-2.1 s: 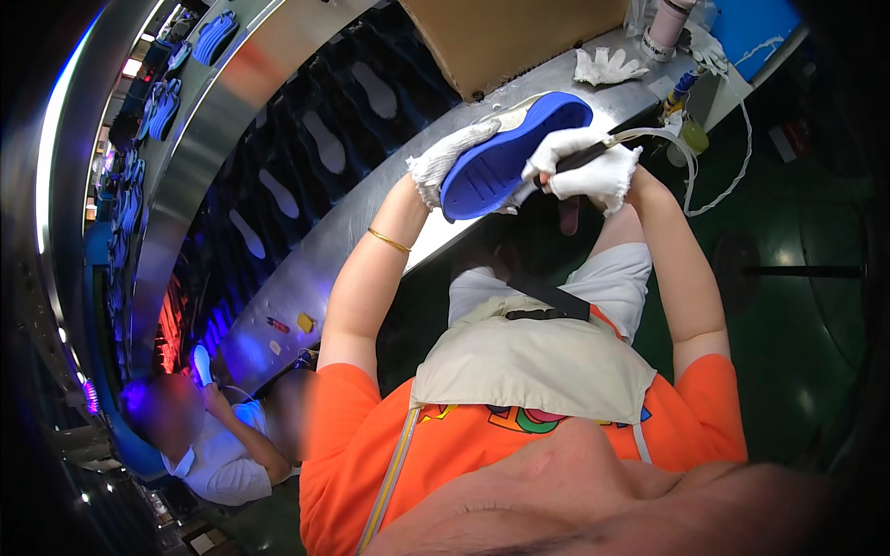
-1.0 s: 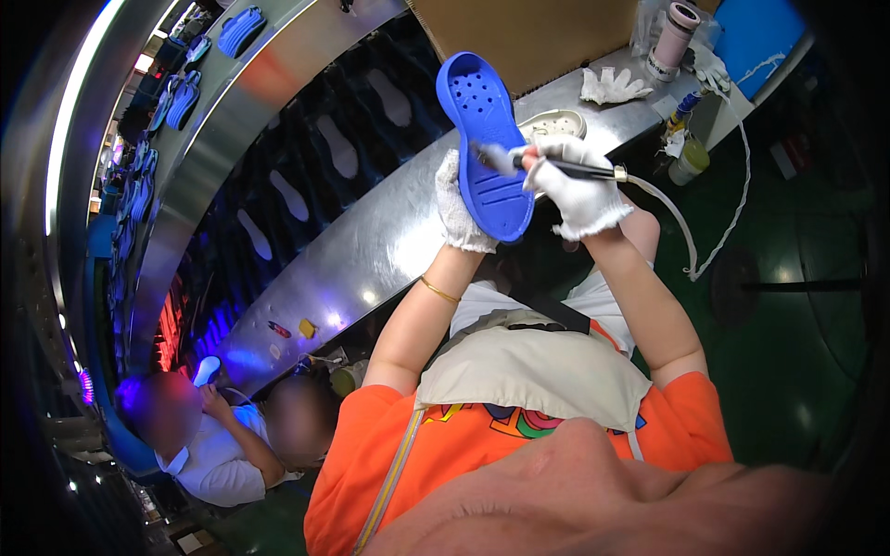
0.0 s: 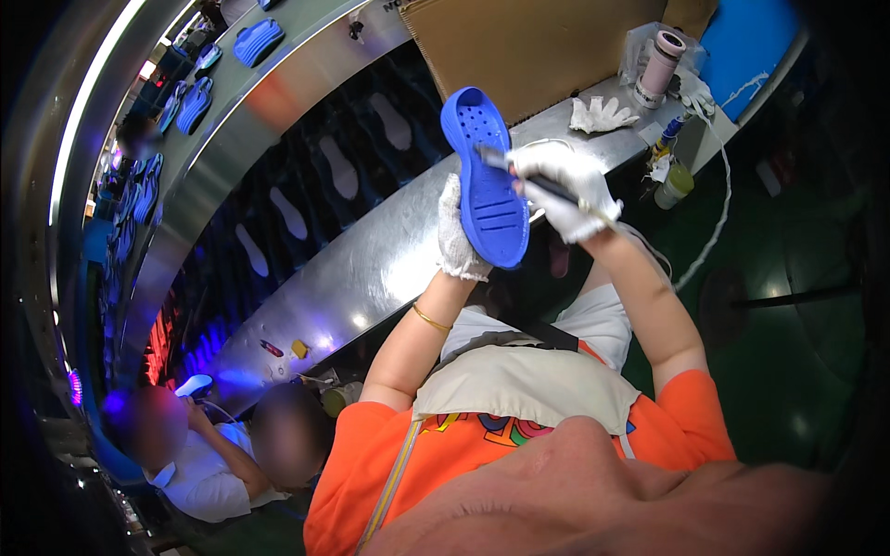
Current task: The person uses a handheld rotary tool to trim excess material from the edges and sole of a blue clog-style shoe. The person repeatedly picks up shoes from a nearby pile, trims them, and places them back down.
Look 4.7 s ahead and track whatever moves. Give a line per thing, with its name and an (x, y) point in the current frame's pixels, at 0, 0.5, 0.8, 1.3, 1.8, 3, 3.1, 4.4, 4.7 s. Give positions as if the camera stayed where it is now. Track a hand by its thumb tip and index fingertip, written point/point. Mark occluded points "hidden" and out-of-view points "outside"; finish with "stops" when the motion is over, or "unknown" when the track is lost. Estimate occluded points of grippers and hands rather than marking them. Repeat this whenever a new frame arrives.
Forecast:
black brush tool with hose: (542, 182) (553, 188) (616, 158) (628, 183) (588, 193) (556, 199) (553, 198) (555, 263) (535, 269)
blue shoe sole: (485, 178) (475, 170) (432, 130) outside outside hidden hidden hidden hidden
blue shoe sole: (257, 40) (257, 40) (257, 40) (257, 40) (252, 53) (495, 245) (496, 245) (502, 252) (467, 209)
left hand: (453, 176)/(500, 169) (444, 161)/(488, 157) (388, 130)/(459, 112) outside (254, 25)/(243, 37) (428, 221)/(489, 187) (431, 223)/(488, 189) (459, 241)/(517, 238) (420, 213)/(498, 191)
right hand: (525, 187)/(523, 176) (550, 180)/(530, 170) (593, 162)/(598, 149) (617, 192)/(632, 175) (568, 199)/(576, 183) (526, 200)/(527, 186) (523, 201)/(524, 187) (535, 264)/(537, 257) (513, 269)/(516, 257)

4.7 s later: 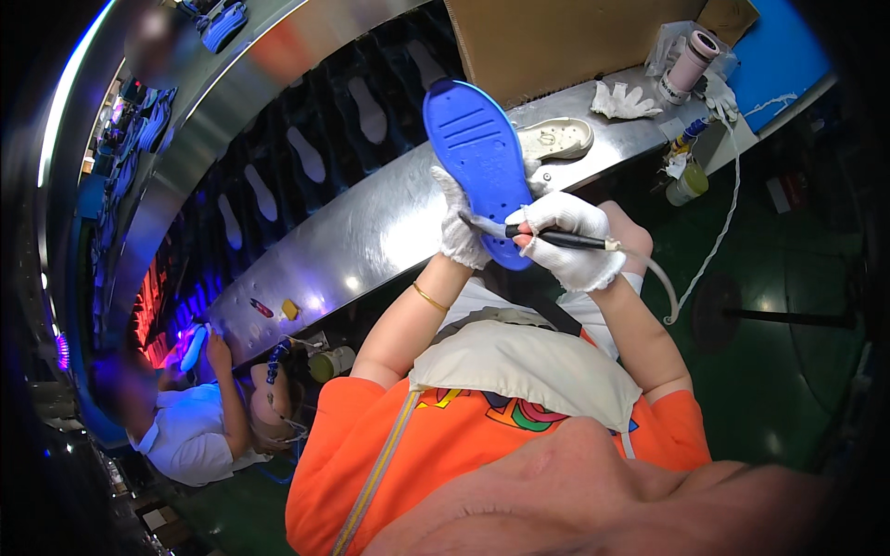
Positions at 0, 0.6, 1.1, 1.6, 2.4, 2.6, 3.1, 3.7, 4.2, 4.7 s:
black brush tool with hose: (549, 236) (539, 220) (551, 189) (548, 194) (563, 181) (579, 163) (550, 170) (541, 198) (548, 188) (528, 189)
blue shoe sole: (483, 170) (421, 131) (441, 116) (501, 132) (490, 146) (425, 106) (505, 191) (482, 168) (485, 148) (479, 144)
left hand: (435, 168)/(516, 156) (366, 165)/(472, 103) (386, 135)/(489, 98) (477, 96)/(516, 120) (480, 101)/(503, 122) (380, 94)/(443, 89) (465, 160)/(514, 151) (428, 147)/(488, 134) (432, 157)/(487, 137) (436, 153)/(481, 132)
right hand: (526, 234)/(531, 222) (517, 216)/(522, 211) (529, 193)/(532, 187) (535, 207)/(534, 201) (551, 199)/(550, 192) (564, 175)/(561, 161) (530, 173)/(535, 160) (518, 203)/(520, 185) (527, 195)/(529, 186) (513, 189)/(517, 177)

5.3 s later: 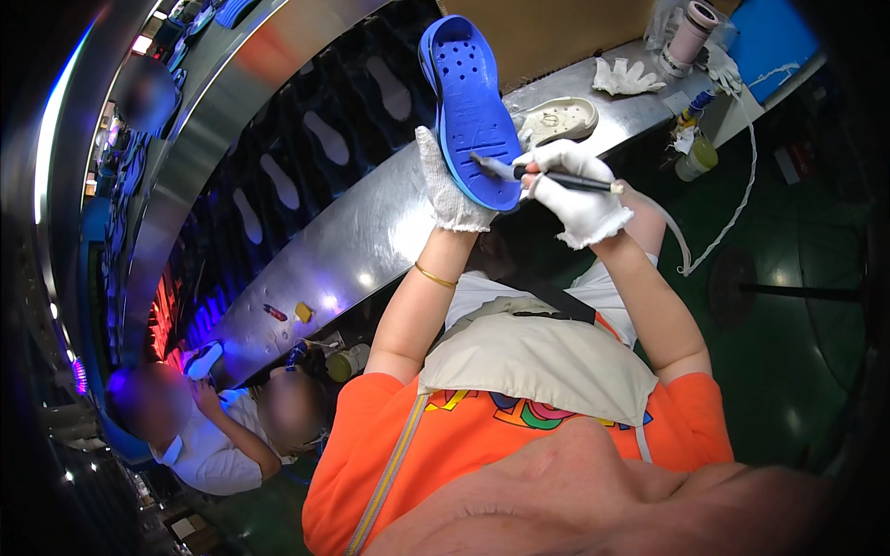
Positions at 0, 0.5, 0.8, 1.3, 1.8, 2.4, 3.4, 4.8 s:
black brush tool with hose: (549, 175) (544, 186) (545, 204) (538, 195) (561, 181) (559, 173) (563, 139) (594, 148)
blue shoe sole: (471, 114) (470, 106) (474, 104) (509, 119) (523, 162) (492, 122) (489, 147) hidden
left hand: (414, 133)/(480, 104) (409, 116)/(474, 92) (414, 106)/(480, 88) (467, 95)/(514, 103) (513, 117)/(538, 138) (441, 108)/(503, 106) (451, 142)/(496, 128) outside
right hand: (528, 186)/(530, 175) (528, 193)/(527, 184) (527, 211)/(528, 206) (528, 209)/(525, 199) (550, 202)/(544, 195) (541, 184)/(535, 178) (530, 126)/(527, 125) (575, 155)/(582, 141)

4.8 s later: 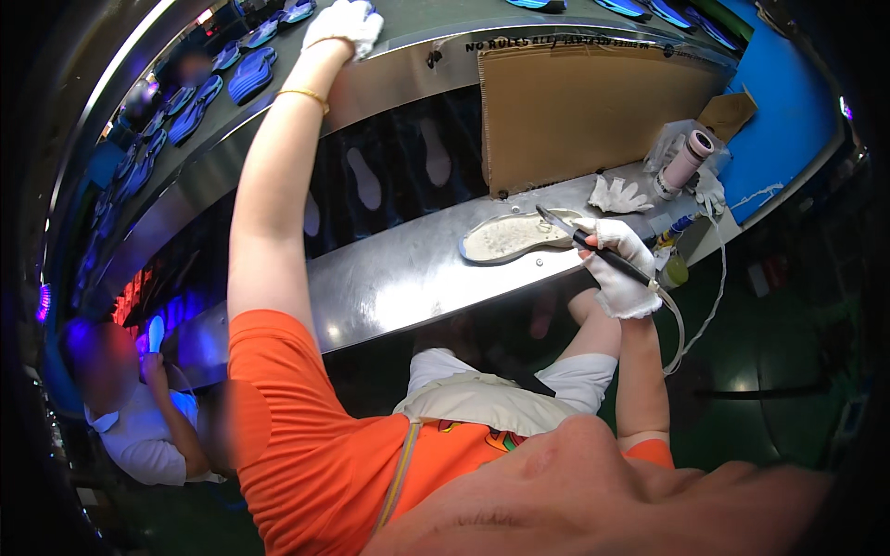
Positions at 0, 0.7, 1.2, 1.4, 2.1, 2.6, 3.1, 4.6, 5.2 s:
black brush tool with hose: (601, 250) (596, 249) (565, 268) (555, 272) (533, 315) (547, 333) (543, 297) (551, 271) (564, 255)
blue shoe sole: hidden (390, 93) (500, 303) (512, 312) (490, 313) (502, 306) (467, 229) (496, 231) (494, 267)
left hand: (385, 10)/(369, 10) (389, 68)/(413, 68) (445, 252)/(511, 246) (465, 262)/(512, 249) (438, 260)/(493, 262) (461, 281)/(518, 295) (422, 226)/(494, 208) (494, 186)/(520, 211) (471, 243)/(509, 244)
right hand: (585, 253)/(593, 243) (584, 247)/(592, 230) (544, 268)/(549, 253) (531, 270)/(538, 256) (516, 319)/(519, 307) (530, 331)/(534, 324) (521, 297)/(526, 290) (536, 282)/(536, 275) (545, 258)/(550, 247)

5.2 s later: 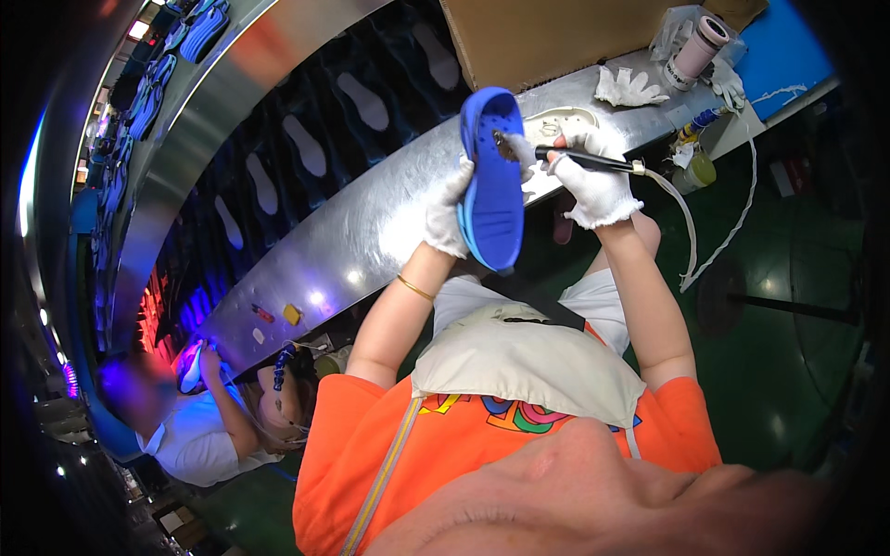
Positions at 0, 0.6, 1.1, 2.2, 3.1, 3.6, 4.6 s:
black brush tool with hose: (574, 157) (553, 196) (555, 202) (559, 212) (570, 192) (563, 193) (605, 173)
blue shoe sole: (492, 179) (505, 178) (485, 165) (490, 119) (508, 108) (531, 124) (538, 159)
left hand: (461, 156)/(506, 150) (458, 147)/(513, 140) (434, 140)/(488, 125) (425, 131)/(501, 112) (440, 98)/(511, 94) (479, 90)/(530, 100) (516, 112)/(549, 132)
right hand: (551, 162)/(555, 148) (530, 195)/(533, 181) (528, 212)/(531, 200) (540, 220)/(537, 211) (551, 202)/(551, 187) (550, 211)/(547, 196) (588, 193)/(583, 182)

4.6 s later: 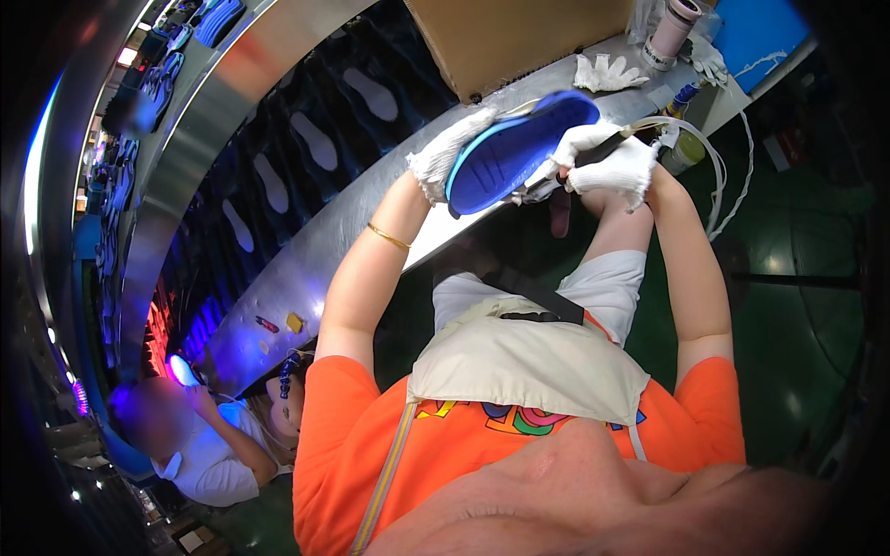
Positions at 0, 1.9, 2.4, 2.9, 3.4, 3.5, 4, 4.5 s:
black brush tool with hose: (584, 158) (621, 117) (577, 139) (584, 155) (562, 165) (554, 166) (531, 198) (542, 250)
blue shoe sole: (517, 152) outside hidden hidden hidden hidden hidden hidden
blue shoe sole: (218, 21) (218, 21) (229, 20) (240, 20) (477, 211) (485, 215) (491, 214) (486, 241)
left hand: (491, 108)/(527, 124) outside outside (208, 14)/outside (407, 168)/(482, 147) (416, 174)/(485, 152) (429, 172)/(480, 151) (424, 195)/(493, 187)
right hand: (568, 179)/(562, 169) (599, 117)/(609, 106) (561, 146)/(560, 130) (561, 158)/(564, 141) (539, 170)/(539, 154) (530, 171)/(530, 155) (510, 199)/(511, 181) (519, 258)/(520, 245)

